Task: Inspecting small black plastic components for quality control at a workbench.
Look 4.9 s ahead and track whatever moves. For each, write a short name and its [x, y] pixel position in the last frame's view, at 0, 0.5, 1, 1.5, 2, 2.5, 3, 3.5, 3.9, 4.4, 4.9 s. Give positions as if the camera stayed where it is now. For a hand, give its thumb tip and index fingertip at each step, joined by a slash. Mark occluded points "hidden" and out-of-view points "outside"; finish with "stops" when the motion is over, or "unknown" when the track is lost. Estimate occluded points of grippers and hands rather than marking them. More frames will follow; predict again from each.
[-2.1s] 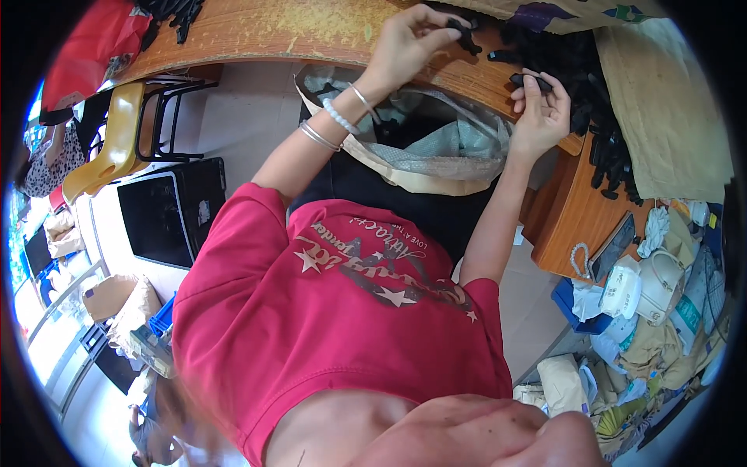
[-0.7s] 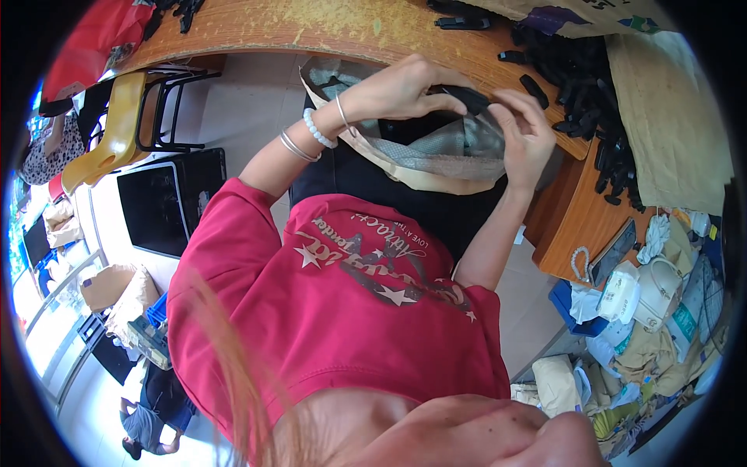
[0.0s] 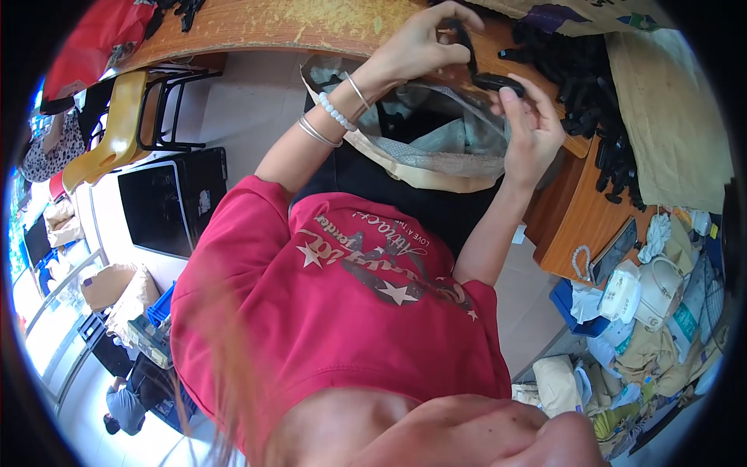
long black plastic clip base: [465, 44] [480, 74] hidden hidden hidden hidden hidden hidden hidden hidden hidden
long black plastic clip base: hidden hidden hidden [470, 36] [498, 62] [481, 81] hidden hidden hidden hidden hidden
short black plastic clip lever: [515, 55] [515, 55] [515, 55] [533, 68] [503, 80] [497, 87] hidden hidden hidden hidden hidden
long black plastic clip base: hidden hidden hidden hidden hidden hidden hidden [469, 50] [473, 37] [498, 66] [500, 66]
short black plastic clip lever: hidden hidden hidden hidden hidden hidden [515, 48] [500, 52] [541, 80] [510, 76] [502, 78]
left hand: [482, 55]/[478, 41] [479, 95]/[485, 64] [467, 94]/[463, 68] [477, 45]/[471, 30] [492, 77]/[498, 61] [476, 101]/[493, 69] [482, 20]/[481, 3] [473, 50]/[489, 29] [465, 43]/[457, 39] [497, 60]/[506, 53] [496, 89]/[505, 64]
right hand: [505, 90]/[510, 75] [499, 89]/[514, 71] [508, 80]/[510, 69] [525, 71]/[536, 59] [510, 89]/[518, 76] [491, 96]/[502, 75] [519, 57]/[528, 46] [503, 62]/[507, 48] [541, 68]/[552, 58] [519, 81]/[516, 74] [513, 80]/[522, 75]

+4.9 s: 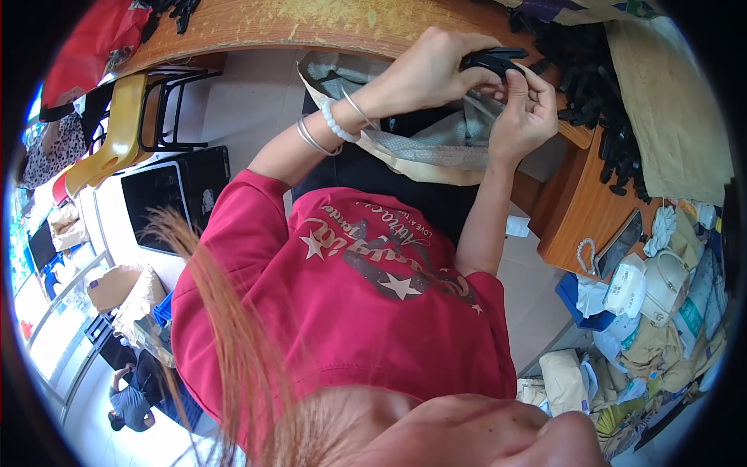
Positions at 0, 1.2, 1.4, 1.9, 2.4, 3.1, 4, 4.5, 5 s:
printed brown paper sack: [560, 7] [560, 7] [560, 7] [560, 7] [560, 7] [560, 7] outside outside outside
long black plastic clip base: hidden hidden hidden [472, 46] [493, 58] [457, 84] hidden hidden hidden
short black plastic clip lever: hidden [525, 71] [520, 71] [522, 66] [487, 72] [474, 90] hidden hidden hidden
left hand: [491, 78]/[499, 52] [492, 44]/[510, 33] [494, 35]/[502, 26] [491, 25]/[493, 48] [490, 57]/[490, 60] [468, 113]/[471, 80] unknown
right hand: [509, 67]/[518, 62] [517, 71]/[529, 63] [516, 72]/[527, 65] [512, 69]/[526, 58] [496, 81]/[501, 65] [482, 95]/[488, 74] outside outside outside

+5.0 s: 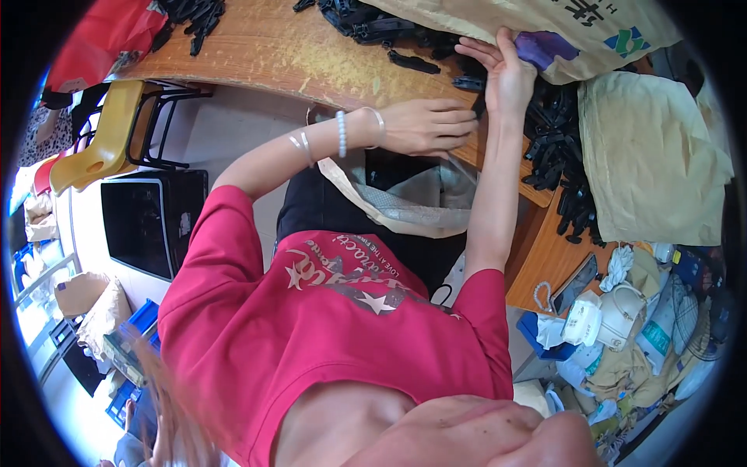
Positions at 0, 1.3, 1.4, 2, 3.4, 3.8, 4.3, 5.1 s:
printed brown paper sack: [543, 26] [554, 37] [554, 37] hidden hidden hidden hidden hidden
long black plastic clip base: hidden hidden hidden hidden [453, 117] [480, 160] [473, 182] hidden
short black plastic clip lever: hidden hidden hidden hidden [477, 158] [468, 176] [482, 188] hidden
left hand: [448, 155]/[466, 136] [480, 154]/[507, 145] [478, 151]/[502, 142] [470, 148]/[493, 140] [470, 83]/[473, 94] [471, 162]/[470, 158] [463, 193]/[478, 173] [524, 143]/[524, 134]
right hand: [503, 34]/[489, 27] [540, 70]/[527, 66] [531, 76]/[527, 68] [515, 119]/[519, 110] [479, 165]/[489, 152] [481, 184]/[488, 169] [477, 191]/[496, 175] [541, 183]/[546, 184]

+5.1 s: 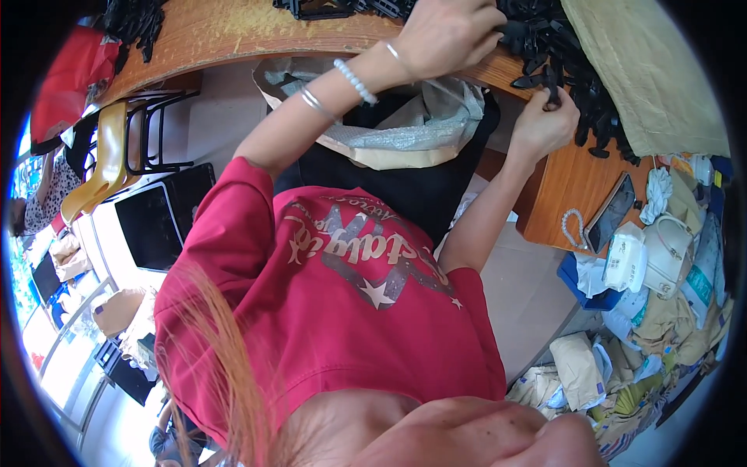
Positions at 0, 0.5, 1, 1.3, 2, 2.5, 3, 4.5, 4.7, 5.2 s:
long black plastic clip base: hidden [486, 84] [476, 86] [472, 92] hidden hidden hidden hidden hidden hidden
short black plastic clip lever: [552, 91] [505, 96] [490, 99] [492, 101] hidden hidden hidden hidden hidden hidden
long black plastic clip base: hidden hidden hidden hidden [405, 49] [414, 74] [422, 99] hidden hidden hidden
long black plastic clip base: hidden hidden hidden hidden hidden [490, 36] [503, 67] hidden hidden hidden
short black plastic clip lever: [526, 82] [526, 82] [526, 82] [526, 82] [539, 91] [509, 80] [502, 86] hidden hidden hidden
short black plastic clip lever: hidden hidden hidden hidden hidden hidden hidden [530, 42] [545, 36] [508, 71]
left hand: [499, 32]/[495, 20] [491, 70]/[490, 66] [475, 112]/[491, 75] [472, 113]/[489, 86] outside/[429, 28] [478, 43]/[476, 30] [484, 70]/[494, 66] [493, 46]/[488, 31] [491, 40]/[488, 29] [504, 36]/[497, 39]
right hand: [548, 92]/[555, 94] [494, 104]/[506, 88] [491, 107]/[503, 95] [489, 104]/[504, 86] [533, 90]/[543, 84] [525, 89]/[517, 75] [512, 85]/[523, 76] [519, 36]/[541, 43] [535, 36]/[554, 39] [508, 79]/[521, 57]

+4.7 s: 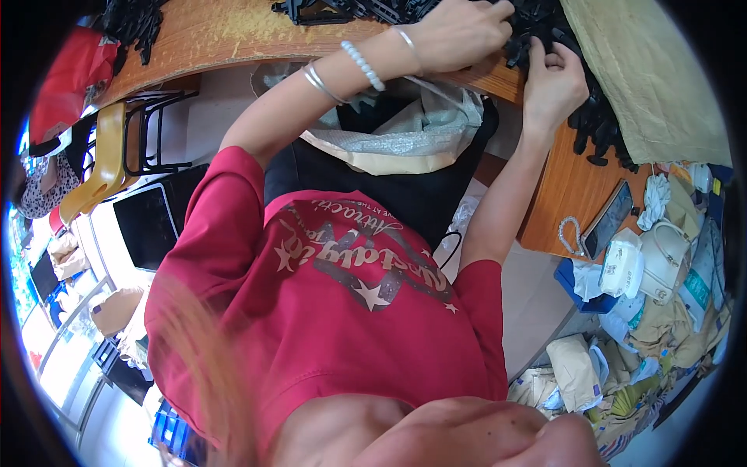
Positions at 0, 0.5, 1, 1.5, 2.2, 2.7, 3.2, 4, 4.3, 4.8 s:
short black plastic clip lever: [545, 42] [507, 79] [503, 85] hidden hidden hidden hidden hidden hidden hidden
long black plastic clip base: hidden hidden hidden hidden [513, 46] [467, 71] hidden hidden hidden hidden
short black plastic clip lever: hidden hidden hidden hidden [530, 60] [483, 78] hidden hidden hidden hidden
short black plastic clip lever: hidden hidden hidden hidden hidden hidden [563, 63] [499, 74] [492, 82] hidden
left hand: [490, 46]/[487, 35] [504, 44]/[497, 47] [483, 95]/[506, 71] outside [520, 47]/[517, 38] [457, 94]/[467, 61] [467, 75]/[473, 59] [486, 70]/[492, 67] [477, 89]/[491, 59] outside
right hand: [535, 42]/[554, 45] [506, 87]/[521, 65] [499, 89]/[523, 69] [559, 43]/[569, 35] [529, 67]/[540, 54] [475, 89]/[490, 65] [559, 63]/[569, 69] [507, 82]/[506, 68] [491, 88]/[513, 66] [545, 84]/[561, 80]

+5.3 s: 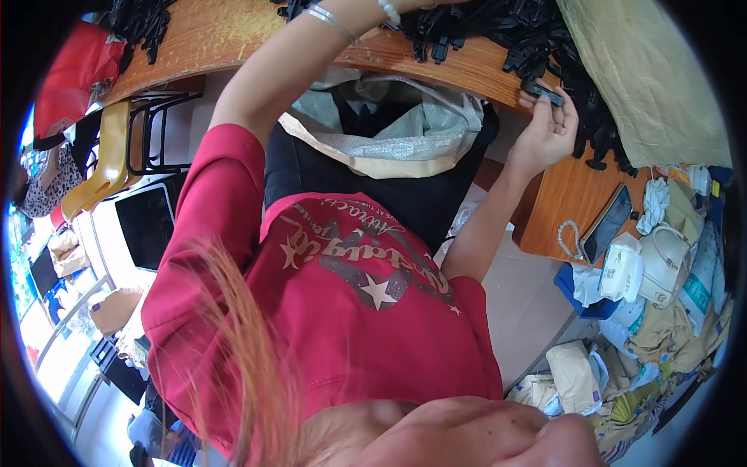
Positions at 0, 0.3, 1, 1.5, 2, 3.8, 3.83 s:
long black plastic clip base: hidden [489, 14] [462, 49] [442, 84] hidden hidden hidden
short black plastic clip lever: [544, 93] [509, 65] [471, 60] [457, 87] hidden hidden hidden
long black plastic clip base: hidden hidden hidden hidden [350, 24] [423, 68] [418, 69]
short black plastic clip lever: hidden hidden hidden hidden [546, 88] [449, 79] [444, 85]
left hand: outside [491, 24]/[495, 2] [473, 72]/[474, 49] [442, 105]/[451, 77] [345, 4]/outside [443, 82]/[453, 68] [439, 74]/[450, 67]
right hand: [545, 96]/[557, 87] [516, 79]/[524, 63] [482, 72]/[491, 54] [461, 95]/[470, 75] [537, 90]/[552, 95] [511, 72]/[506, 69] [527, 69]/[517, 67]

